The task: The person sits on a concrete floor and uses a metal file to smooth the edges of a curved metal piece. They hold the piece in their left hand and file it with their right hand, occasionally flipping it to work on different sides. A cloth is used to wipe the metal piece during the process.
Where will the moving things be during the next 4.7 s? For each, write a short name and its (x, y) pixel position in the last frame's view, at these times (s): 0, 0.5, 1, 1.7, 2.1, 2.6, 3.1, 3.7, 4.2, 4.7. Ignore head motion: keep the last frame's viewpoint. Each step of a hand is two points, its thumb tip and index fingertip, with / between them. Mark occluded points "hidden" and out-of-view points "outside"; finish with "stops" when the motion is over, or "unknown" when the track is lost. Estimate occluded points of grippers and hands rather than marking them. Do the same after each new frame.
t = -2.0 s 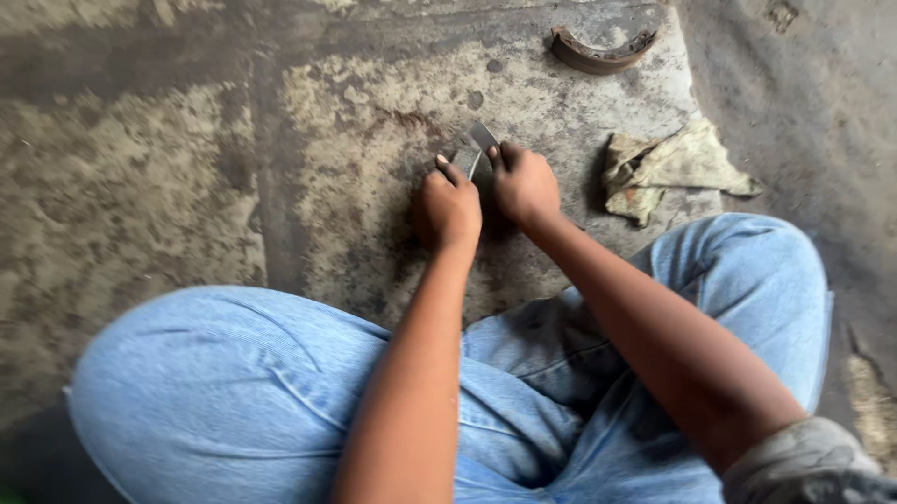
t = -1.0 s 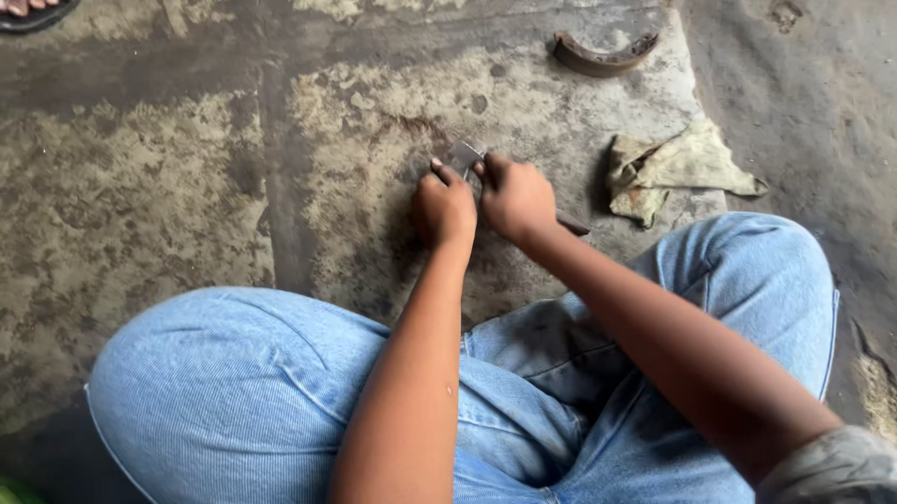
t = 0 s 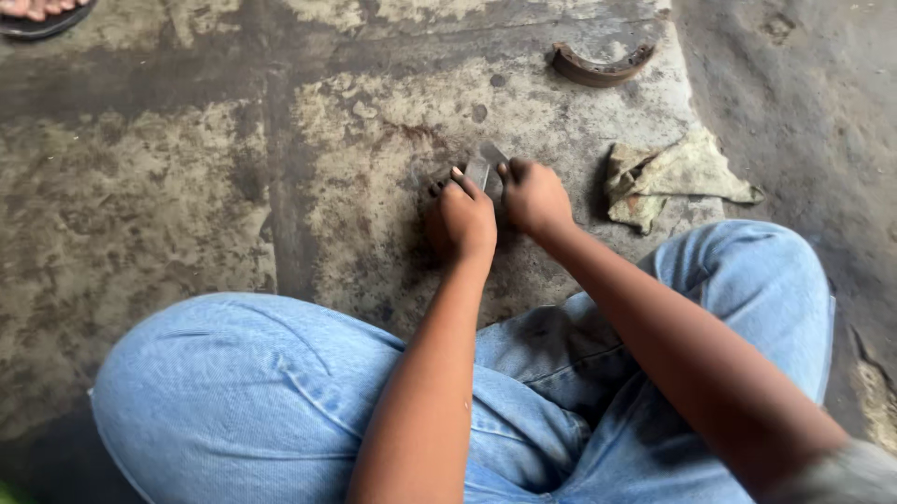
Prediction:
curved brake shoe with grey lining: (475, 174) (462, 159) (467, 160) (427, 161) (465, 178) (467, 179) (474, 173) (473, 175) (480, 173) (481, 168)
flat serrated metal file blade: (498, 161) (510, 150) (564, 70) (550, 77) (509, 161) (491, 173) (494, 178) (489, 180) (500, 163) (506, 189)
left hand: (462, 169)/(466, 196) (439, 155)/(453, 188) (432, 158)/(452, 179) (399, 152)/(421, 178) (442, 163)/(450, 199) (449, 164)/(452, 200) (463, 164)/(465, 197) (462, 162)/(469, 201) (457, 161)/(464, 197) (459, 157)/(465, 191)
right hand: (502, 170)/(506, 172) (523, 169)/(520, 165) (565, 82)/(552, 100) (542, 83)/(533, 112) (502, 172)/(486, 162) (502, 183)/(486, 179) (510, 180)/(498, 179) (513, 178)/(510, 181) (508, 164)/(508, 172) (491, 140)/(498, 150)

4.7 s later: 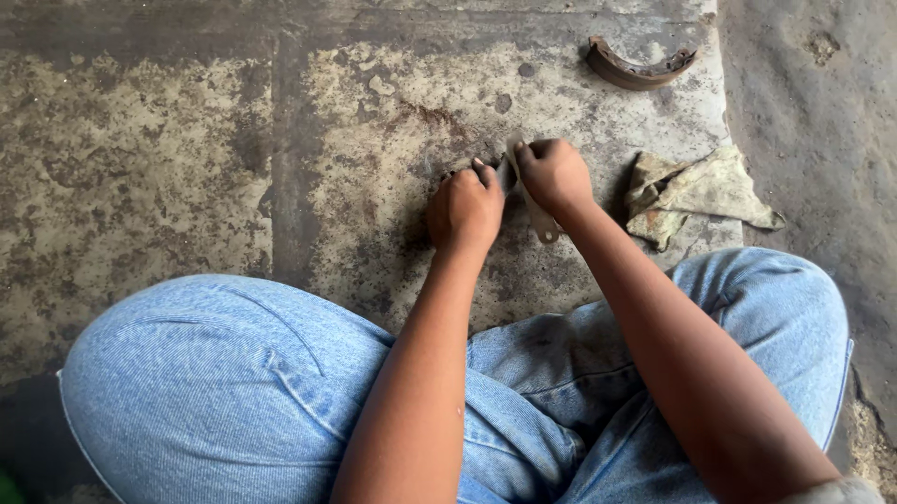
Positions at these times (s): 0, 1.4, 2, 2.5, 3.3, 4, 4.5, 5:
curved brake shoe with grey lining: (505, 174) (509, 184) (501, 185) (502, 186) (503, 188) (499, 193) (492, 198) (487, 206)
flat serrated metal file blade: (531, 200) (600, 152) stops
small folded reddish sandpaper: hidden (567, 218) (555, 160) (538, 170) (531, 175) (515, 182) (523, 194) (520, 198)
left hand: (483, 161)/(484, 197) (492, 170)/(485, 205) (482, 165)/(471, 192) (482, 167)/(479, 201) (484, 164)/(474, 192) (481, 160)/(476, 181) (458, 160)/(463, 189) (459, 158)/(459, 184)
right hand: (517, 144)/(522, 155) (560, 225)/(569, 210) (557, 168)/(549, 163) (544, 169)/(530, 175) (538, 181)/(526, 160) (534, 194)/(516, 181) (535, 216)/(521, 182) (532, 208)/(524, 184)

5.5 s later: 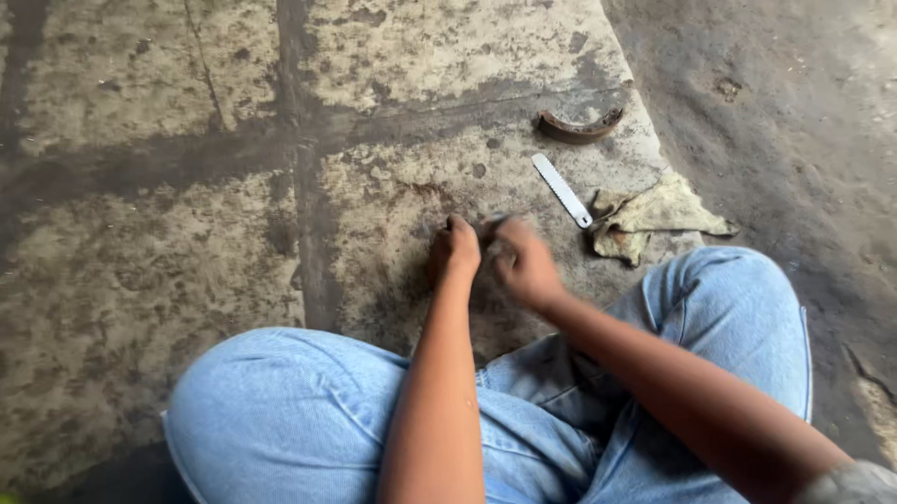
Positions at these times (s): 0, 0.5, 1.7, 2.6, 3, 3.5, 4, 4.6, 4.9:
left hand: (450, 213)/(459, 235) (436, 220)/(451, 232) (445, 225)/(456, 247) (449, 222)/(461, 249) (463, 226)/(460, 246) (461, 222)/(466, 250) (447, 209)/(466, 247) stops
right hand: (504, 248)/(496, 226) (486, 262)/(484, 226) (500, 252)/(493, 216) (507, 253)/(499, 218) (512, 252)/(498, 223) (508, 255)/(499, 222) (510, 262)/(490, 228) (511, 250)/(503, 235) (499, 248)/(498, 215)

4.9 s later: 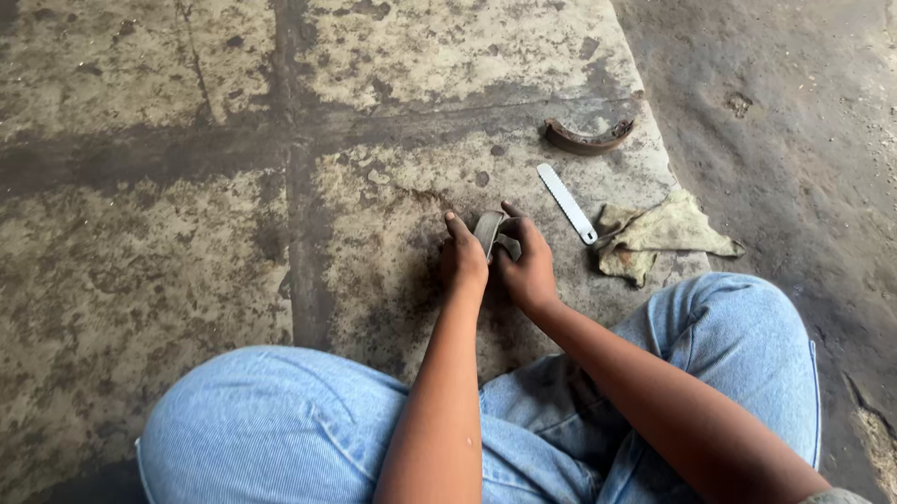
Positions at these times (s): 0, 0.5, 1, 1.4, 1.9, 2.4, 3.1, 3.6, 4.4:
curved brake shoe with grey lining: (486, 231) (486, 212) (503, 221) (491, 239) (484, 243) (484, 242) (474, 222) (484, 145) (460, 149)
small folded reddish sandpaper: (509, 245) (505, 225) (527, 201) (501, 220) (496, 229) (494, 228) (485, 212) (509, 186) (505, 184)
left hand: (448, 212)/(473, 243) (453, 197)/(484, 225) (479, 201)/(478, 234) (475, 215)/(469, 234) (458, 216)/(462, 236) (455, 214)/(456, 236) (441, 202)/(473, 212) (459, 152)/(492, 146) (435, 153)/(466, 141)
right hand: (502, 252)/(503, 218) (500, 233)/(497, 215) (533, 201)/(529, 189) (517, 231)/(507, 213) (517, 227)/(508, 219) (518, 237)/(507, 226) (507, 225)/(492, 215) (505, 187)/(521, 154) (521, 178)/(525, 160)

